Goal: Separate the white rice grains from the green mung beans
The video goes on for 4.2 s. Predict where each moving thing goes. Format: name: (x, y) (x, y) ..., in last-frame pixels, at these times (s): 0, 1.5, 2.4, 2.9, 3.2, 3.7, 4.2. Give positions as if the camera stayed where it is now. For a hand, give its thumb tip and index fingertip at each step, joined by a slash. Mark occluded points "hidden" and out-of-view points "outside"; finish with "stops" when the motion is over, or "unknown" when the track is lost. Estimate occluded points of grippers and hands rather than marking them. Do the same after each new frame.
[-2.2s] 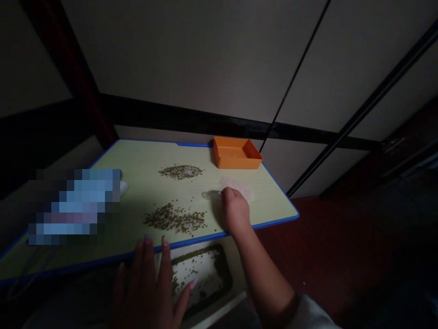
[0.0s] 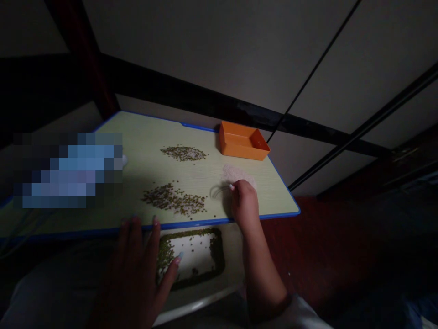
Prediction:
small clear plastic scraper: (222, 189) (216, 207) (212, 199) (209, 202) (206, 202) (204, 207) (201, 206)
right hand: (234, 188)/(228, 190) (218, 198)/(226, 205) (216, 191)/(222, 200) (211, 195)/(218, 202) (209, 194)/(216, 202) (205, 198)/(213, 205) (202, 199)/(211, 205)

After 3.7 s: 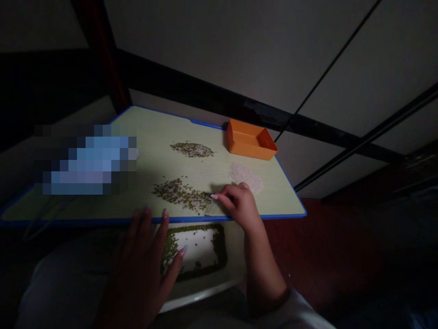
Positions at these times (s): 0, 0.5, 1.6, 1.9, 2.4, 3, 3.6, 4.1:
small clear plastic scraper: (211, 203) (208, 202) (213, 193) (228, 184) (215, 192) (217, 196) (217, 202) (217, 202)
right hand: (212, 194)/(220, 202) (210, 195)/(218, 202) (216, 187)/(222, 193) (234, 179)/(235, 188) (219, 186)/(223, 193) (222, 190)/(226, 196) (219, 194)/(227, 203) (219, 194)/(225, 203)

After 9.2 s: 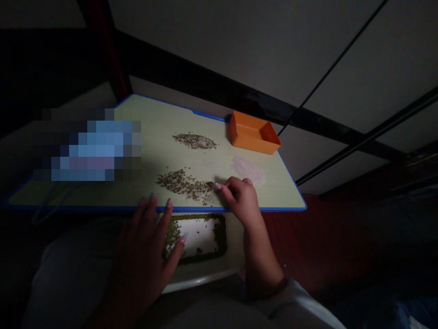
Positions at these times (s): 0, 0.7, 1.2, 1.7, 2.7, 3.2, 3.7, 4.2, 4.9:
small clear plastic scraper: (215, 192) (210, 191) (208, 193) (205, 197) (223, 178) (217, 182) (215, 185) (220, 189) (226, 194)
right hand: (218, 186)/(224, 194) (213, 184)/(219, 190) (209, 187)/(217, 191) (207, 189)/(215, 194) (228, 173)/(231, 179) (221, 177)/(225, 183) (218, 180)/(223, 187) (223, 183)/(228, 191) (229, 187)/(235, 196)

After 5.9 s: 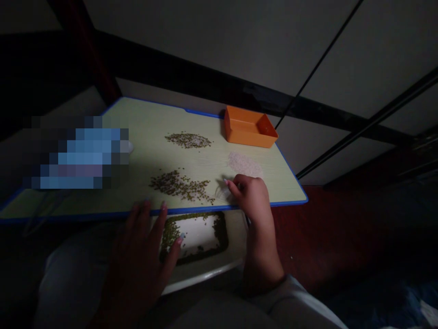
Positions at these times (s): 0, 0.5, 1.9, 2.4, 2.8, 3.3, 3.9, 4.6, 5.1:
small clear plastic scraper: (222, 188) (219, 193) (214, 191) (211, 191) (209, 192) (212, 190) (219, 189) (218, 186) (217, 190)
right hand: (225, 182)/(231, 191) (221, 185)/(228, 195) (217, 186)/(225, 196) (214, 185)/(221, 194) (211, 185)/(218, 194) (213, 184)/(221, 193) (224, 183)/(230, 192) stops

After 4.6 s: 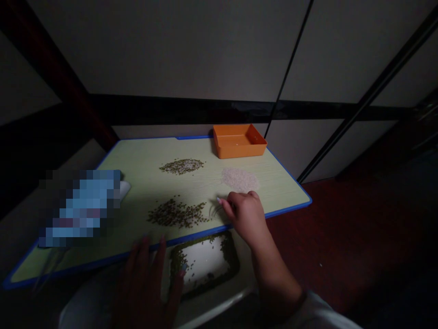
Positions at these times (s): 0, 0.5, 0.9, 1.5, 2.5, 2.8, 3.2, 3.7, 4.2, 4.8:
small clear plastic scraper: (216, 207) (215, 211) (218, 207) (216, 210) (213, 208) (212, 211) (209, 214) (204, 218) (206, 213) (207, 213)
right hand: (221, 200)/(227, 210) (221, 204)/(228, 213) (222, 201)/(229, 210) (220, 204)/(227, 213) (217, 202)/(225, 212) (216, 204)/(224, 213) (212, 207)/(221, 216) (208, 210)/(217, 216) stops

